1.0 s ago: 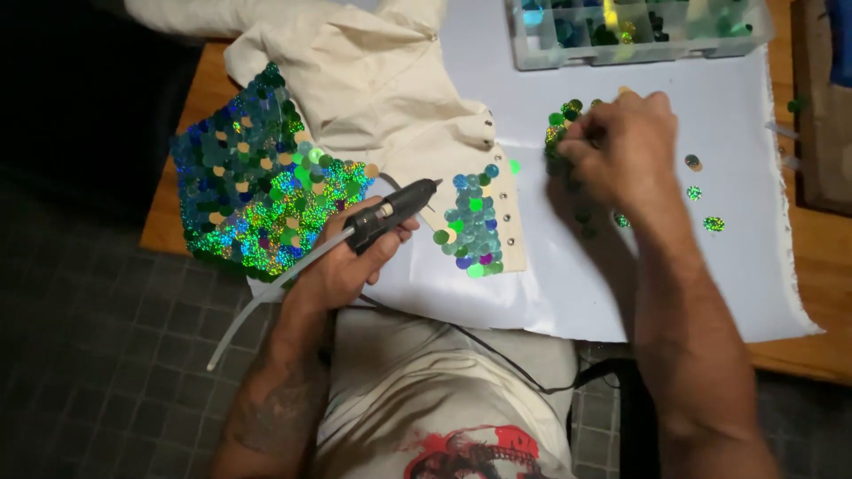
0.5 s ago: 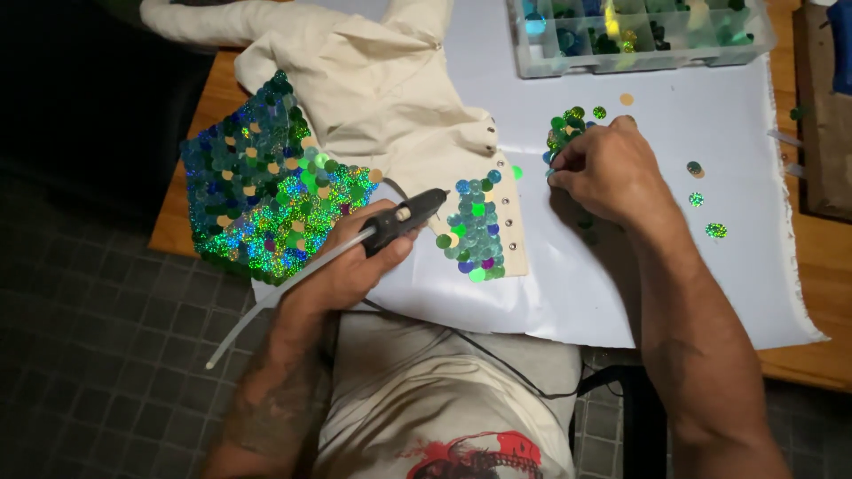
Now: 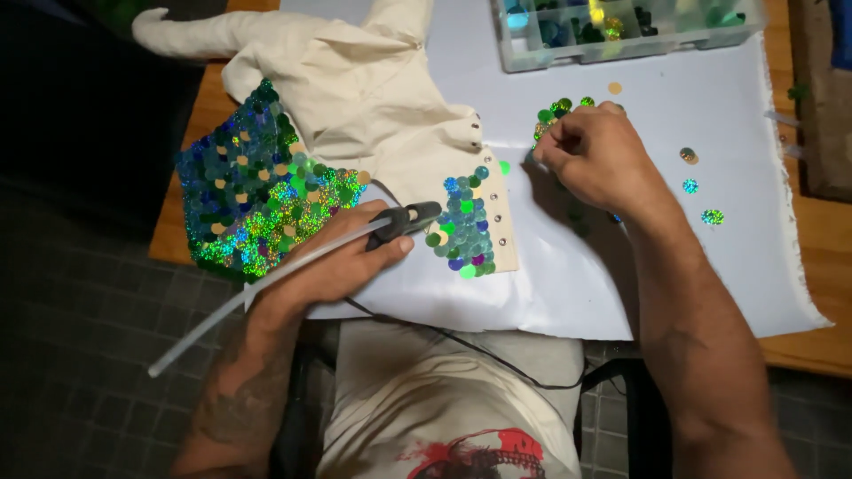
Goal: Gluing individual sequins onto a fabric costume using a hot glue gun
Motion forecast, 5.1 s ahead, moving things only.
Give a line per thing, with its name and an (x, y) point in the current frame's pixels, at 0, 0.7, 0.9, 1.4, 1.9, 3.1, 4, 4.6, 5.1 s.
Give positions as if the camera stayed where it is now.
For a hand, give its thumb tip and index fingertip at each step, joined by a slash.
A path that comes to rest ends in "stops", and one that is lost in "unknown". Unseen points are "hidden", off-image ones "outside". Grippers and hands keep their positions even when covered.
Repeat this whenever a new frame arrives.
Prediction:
black hot glue gun: (402, 221) (412, 220) (409, 221) (375, 212) (375, 214) (399, 220) (408, 209) (402, 220) (367, 213)
pale teal sequin: (537, 156) (516, 167) (499, 177) (445, 207) (445, 215) hidden hidden hidden hidden
dark blue sequin: hidden hidden hidden hidden hidden (544, 152) (509, 163) (460, 187) (438, 205)
left hand: (403, 241)/(389, 250) (421, 238)/(398, 245) (412, 238)/(390, 245) (387, 232)/(398, 229) (385, 232)/(399, 227) (409, 240)/(399, 240) (416, 224)/(397, 235) (405, 239)/(392, 240) (381, 229)/(393, 220)
right hand: (543, 154)/(550, 158) (523, 164)/(526, 165) (505, 171)/(513, 173) (444, 205)/(451, 201) (445, 211)/(454, 202) (548, 151)/(556, 149) (520, 156)/(519, 156) (465, 184)/(465, 182) (443, 199)/(443, 195)

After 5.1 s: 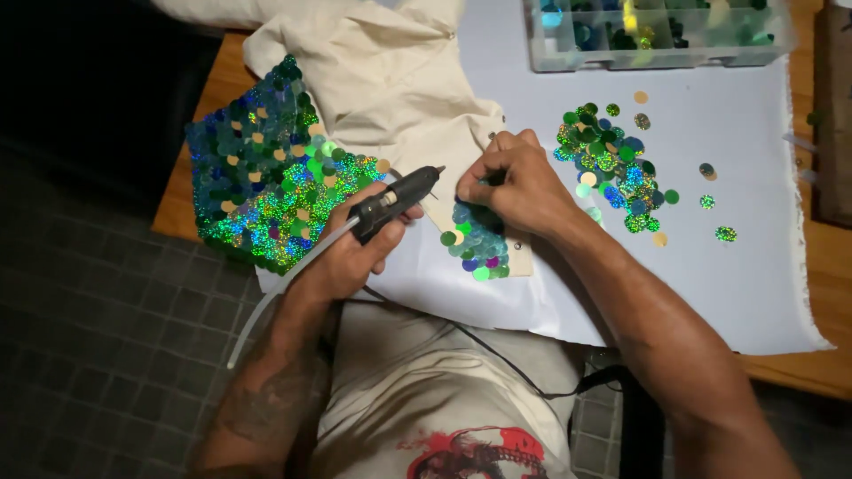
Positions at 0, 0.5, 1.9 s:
black hot glue gun: (394, 202) (393, 203) (424, 196)
left hand: (409, 221)/(418, 211) (405, 222)/(416, 215) (431, 214)/(410, 219)
right hand: (463, 194)/(463, 190) (457, 195)/(462, 190) (609, 159)/(609, 163)

